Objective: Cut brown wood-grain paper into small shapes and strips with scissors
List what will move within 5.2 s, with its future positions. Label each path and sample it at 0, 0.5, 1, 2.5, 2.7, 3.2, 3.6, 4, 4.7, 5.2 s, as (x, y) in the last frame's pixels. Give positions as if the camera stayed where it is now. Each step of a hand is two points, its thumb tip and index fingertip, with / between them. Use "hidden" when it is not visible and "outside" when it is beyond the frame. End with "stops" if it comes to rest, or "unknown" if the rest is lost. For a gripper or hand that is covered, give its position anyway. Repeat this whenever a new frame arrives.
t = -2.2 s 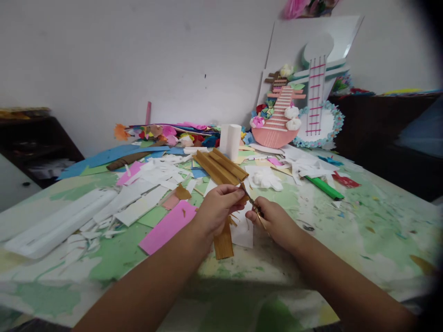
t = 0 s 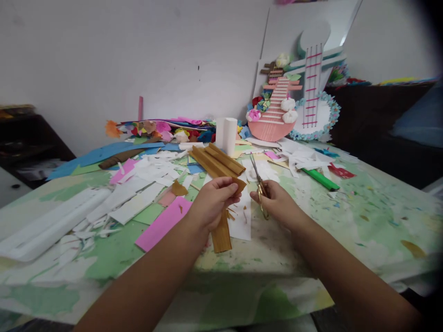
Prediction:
gold-handled scissors: (260, 185) (272, 186) (276, 185) (255, 200) (253, 198) (253, 197) (253, 198) (252, 199) (254, 198) (259, 194)
small brown paper piece: (239, 184) (250, 195) (253, 192) (239, 185) (238, 184) (236, 186) (236, 190) (233, 188) (239, 193) (237, 189)
left hand: (241, 186)/(236, 184) (248, 191)/(251, 189) (256, 202)/(260, 194) (243, 186)/(243, 186) (246, 189)/(245, 187) (243, 185)/(243, 184) (238, 181)/(241, 186) (237, 181)/(239, 187) (242, 185)/(241, 197) (236, 183)/(236, 193)
right hand: (251, 193)/(258, 192) (253, 196)/(259, 192) (256, 197)/(262, 193) (242, 207)/(251, 206) (242, 207)/(251, 207) (242, 205)/(256, 210) (243, 206)/(257, 211) (242, 207)/(257, 211) (244, 207)/(258, 210) (248, 200)/(262, 205)

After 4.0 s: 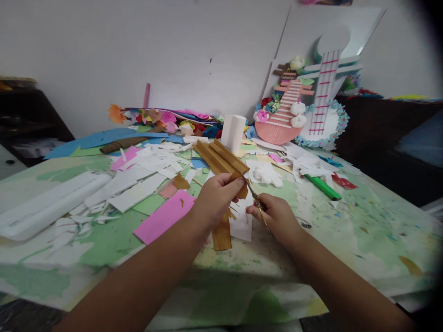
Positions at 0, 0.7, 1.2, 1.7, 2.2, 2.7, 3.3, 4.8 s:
gold-handled scissors: (257, 200) (259, 199) (265, 195) (269, 190) (269, 191) (267, 193) (261, 206) (258, 201)
small brown paper piece: (240, 187) (246, 192) (244, 189) (245, 195) (244, 193) (241, 180) (250, 185) (246, 185)
left hand: (245, 180)/(247, 186) (250, 185)/(248, 197) (243, 183)/(242, 193) (243, 199)/(250, 201) (255, 198)/(248, 179) (246, 182)/(244, 184) (251, 186)/(251, 185) (251, 183)/(252, 190)
right hand: (246, 207)/(260, 213) (248, 207)/(262, 211) (253, 201)/(267, 207) (254, 197)/(255, 195) (256, 201)/(254, 197) (255, 201)/(256, 200) (246, 208)/(254, 207) (245, 206)/(257, 211)

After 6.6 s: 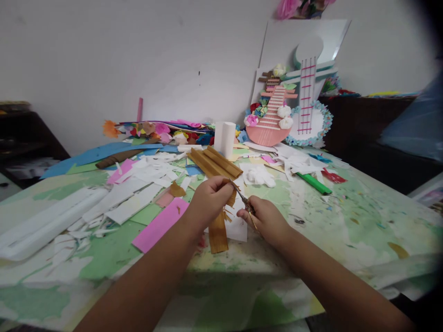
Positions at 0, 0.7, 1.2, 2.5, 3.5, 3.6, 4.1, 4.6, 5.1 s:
gold-handled scissors: (246, 202) (247, 201) (250, 193) (249, 187) (253, 188) (252, 187) (257, 192) stops
small brown paper piece: (230, 194) (229, 195) (221, 180) (181, 185) stops
brown wood-grain paper strip: (217, 232) (217, 232) (217, 232) (219, 220) (216, 175) (217, 179) (220, 219) (214, 232) (219, 243)
left hand: (232, 187)/(233, 195) (229, 187)/(232, 192) (219, 179)/(224, 174) (219, 212)/(218, 201) (199, 176)/(200, 172) (199, 181)/(201, 180) (219, 193)/(218, 184) (224, 199)/(224, 195) (232, 204)/(232, 199)
right hand: (237, 211)/(250, 214) (237, 210)/(251, 214) (243, 201)/(256, 206) (246, 196)/(254, 195) (258, 188)/(255, 187) (253, 193)/(249, 193) (234, 232)/(219, 221) (229, 302)/(214, 254) (228, 265)/(215, 258)

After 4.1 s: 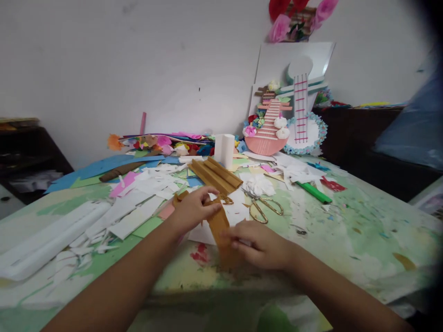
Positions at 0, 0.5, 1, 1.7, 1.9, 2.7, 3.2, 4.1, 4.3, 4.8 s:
brown wood-grain paper strip: (221, 232) (216, 245) (221, 258) (222, 266) (222, 267) (218, 251) stops
left hand: (221, 205)/(219, 195) (225, 211)/(226, 206) (233, 216)/(233, 210) (231, 221)/(231, 211) (226, 259)/(230, 227) (214, 271)/(216, 270) (217, 276)/(214, 261) (221, 288)/(222, 265) (222, 289)/(223, 266) (228, 302)/(228, 271)
right hand: (236, 245)/(221, 233) (233, 321)/(217, 269) (231, 280)/(218, 273) (231, 276)/(220, 270) (233, 283)/(220, 275) (228, 263)/(228, 273) (225, 258)/(233, 269) (226, 259)/(234, 264) (227, 259)/(228, 252) (236, 291)/(228, 267)

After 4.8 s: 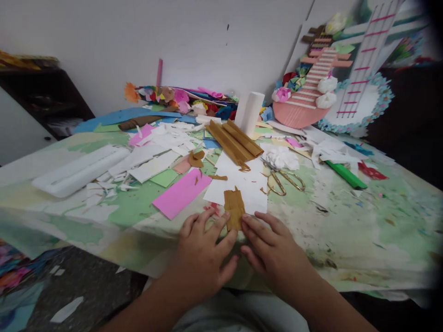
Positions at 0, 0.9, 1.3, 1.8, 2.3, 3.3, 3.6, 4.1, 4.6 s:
gold-handled scissors: (277, 174) (277, 174) (277, 174) (277, 174) (277, 176) (251, 169) stops
brown wood-grain paper strip: (235, 210) (237, 228) (241, 224) (225, 138) (223, 145) (221, 140) (222, 141) (218, 141) (218, 140)
left hand: (236, 253)/(238, 229) (229, 261)/(238, 252) (240, 242)/(242, 227) (239, 141)/(238, 137) (234, 152)/(230, 146) (234, 146)/(234, 140) (235, 148)/(235, 146) stops
right hand: (245, 246)/(239, 226) (251, 261)/(241, 249) (260, 261)/(248, 253) (275, 177)/(283, 181) (280, 182)/(285, 184) (237, 178)/(245, 177) (236, 180)/(244, 176) stops

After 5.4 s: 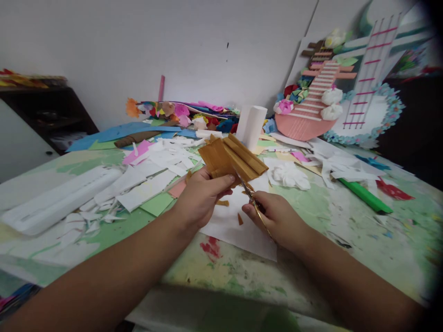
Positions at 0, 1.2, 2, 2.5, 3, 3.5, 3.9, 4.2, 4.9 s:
gold-handled scissors: (251, 196) (250, 196) (250, 197) (248, 197) (251, 198) (253, 198) (256, 201) (256, 198) (261, 186)
brown wood-grain paper strip: (218, 162) (218, 166) (217, 165) (216, 164) (230, 176) (232, 177) (233, 180) (237, 183) (234, 179)
left hand: (235, 177)/(234, 169) (236, 172)/(237, 169) (236, 172)/(236, 167) (231, 171)/(232, 168) (244, 182)/(245, 179) (246, 184)/(247, 183) (249, 189)/(249, 187) (250, 193)/(249, 195) (244, 184)/(243, 187)
right hand: (241, 207)/(251, 216) (240, 210)/(250, 216) (239, 210)/(248, 217) (239, 212)/(250, 217) (241, 210)/(246, 214) (242, 207)/(244, 211) (246, 211)/(248, 213) (252, 210)/(247, 214) (249, 194)/(261, 204)

